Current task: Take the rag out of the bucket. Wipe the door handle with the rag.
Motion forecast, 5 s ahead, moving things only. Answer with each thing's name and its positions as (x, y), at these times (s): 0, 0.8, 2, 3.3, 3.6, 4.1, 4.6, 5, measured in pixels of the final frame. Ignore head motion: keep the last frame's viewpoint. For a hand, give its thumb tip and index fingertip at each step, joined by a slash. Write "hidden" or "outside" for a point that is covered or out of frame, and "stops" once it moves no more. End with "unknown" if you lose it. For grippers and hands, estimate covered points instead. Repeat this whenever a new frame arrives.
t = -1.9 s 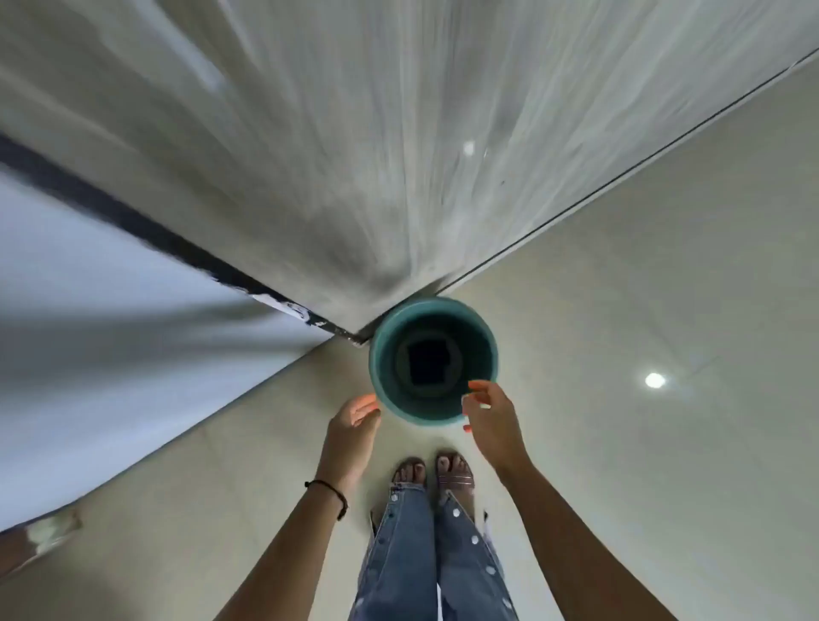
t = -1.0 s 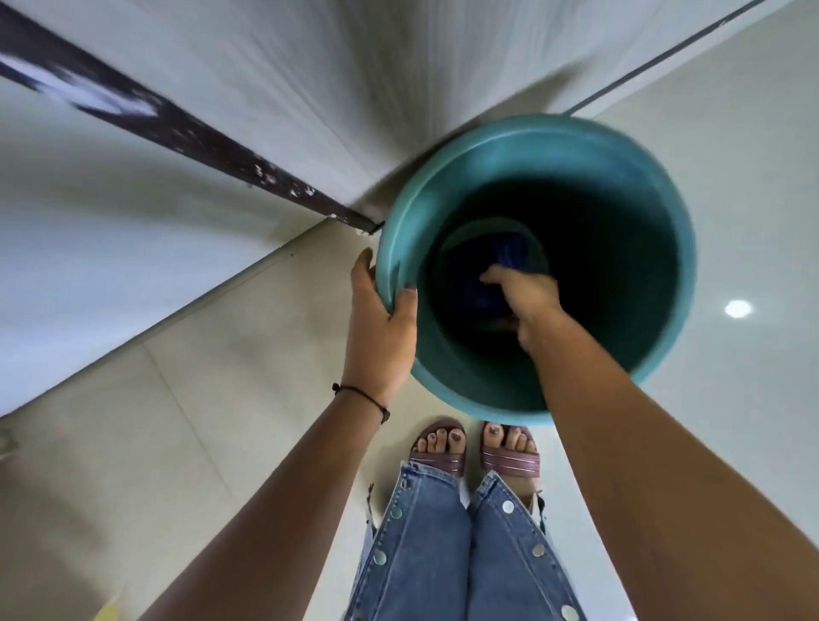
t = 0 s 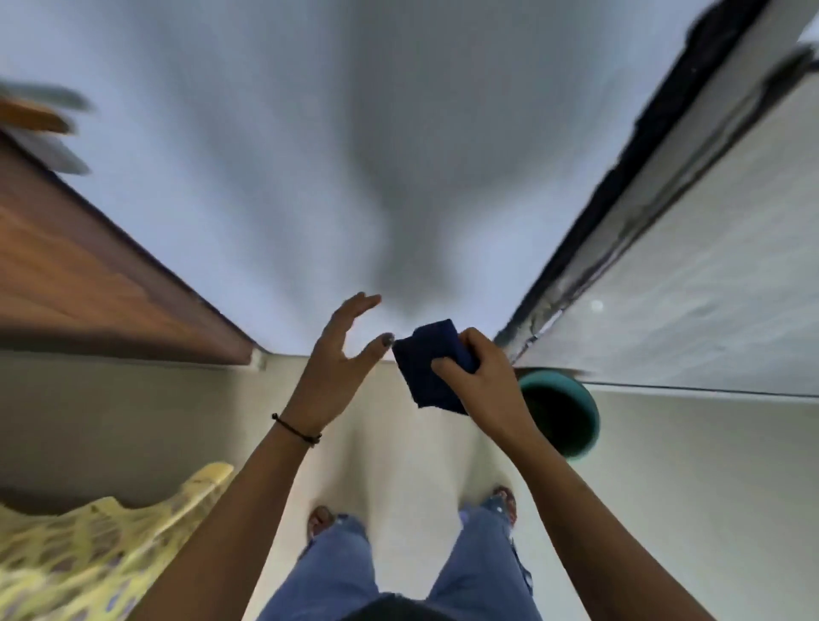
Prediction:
dark blue rag: (433, 366) outside outside outside outside (27, 127) outside (28, 141)
left hand: (390, 333)/(385, 293) outside outside outside outside outside outside outside
right hand: (436, 364)/(449, 368) outside outside outside/(30, 90) outside (52, 121)/(75, 112) outside/(7, 120) (61, 129)/(71, 120)

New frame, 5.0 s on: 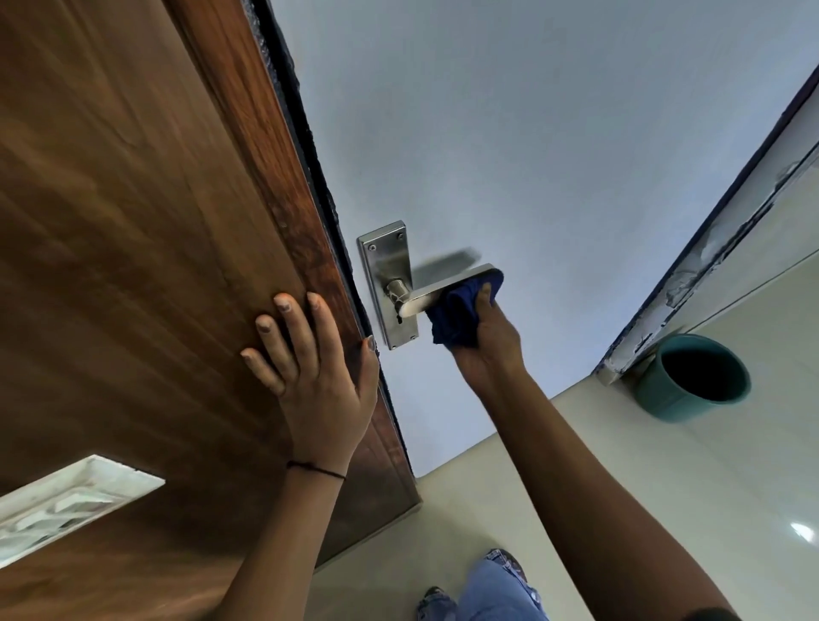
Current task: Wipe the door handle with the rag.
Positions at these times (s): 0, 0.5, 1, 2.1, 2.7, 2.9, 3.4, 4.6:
dark blue rag: (461, 311) (399, 347) (462, 352) (447, 321) (413, 343) (443, 356) (438, 327) (409, 317)
right hand: (478, 287)/(460, 280) (409, 315)/(395, 325) (468, 319)/(481, 305) (448, 306)/(458, 281) (409, 331)/(412, 304) (442, 336)/(450, 310) (443, 336)/(435, 301) (423, 327)/(405, 283)

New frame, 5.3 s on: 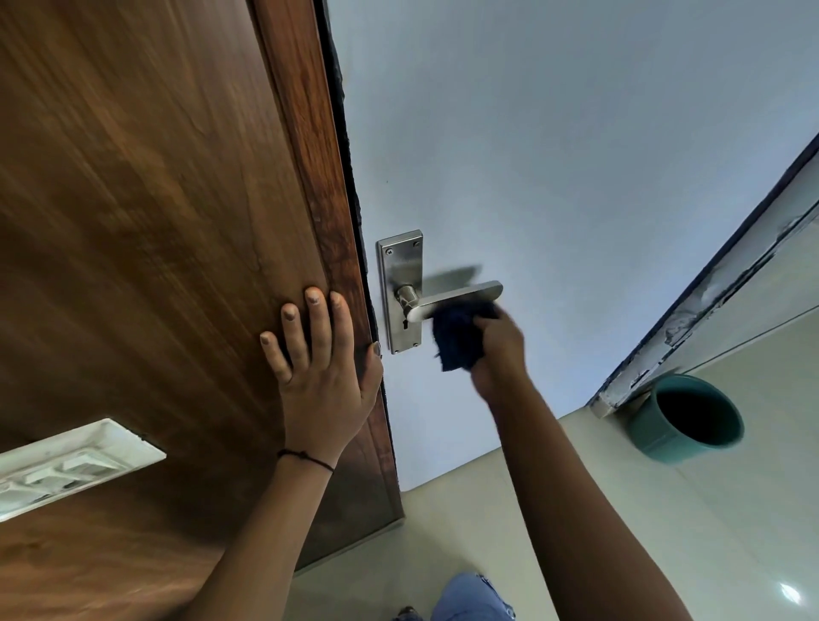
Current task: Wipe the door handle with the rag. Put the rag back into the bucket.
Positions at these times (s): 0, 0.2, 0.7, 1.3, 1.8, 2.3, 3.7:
dark blue rag: (461, 333) (405, 338) (402, 344) (538, 384) outside outside (691, 407)
left hand: (370, 341)/(330, 292) (372, 343)/(332, 293) (373, 343)/(332, 293) (475, 356)/(448, 294) outside outside (679, 409)/(673, 407)
right hand: (470, 332)/(466, 295) (413, 340)/(418, 302) (411, 330)/(436, 313) (551, 362)/(549, 359) outside outside (708, 421)/(700, 416)

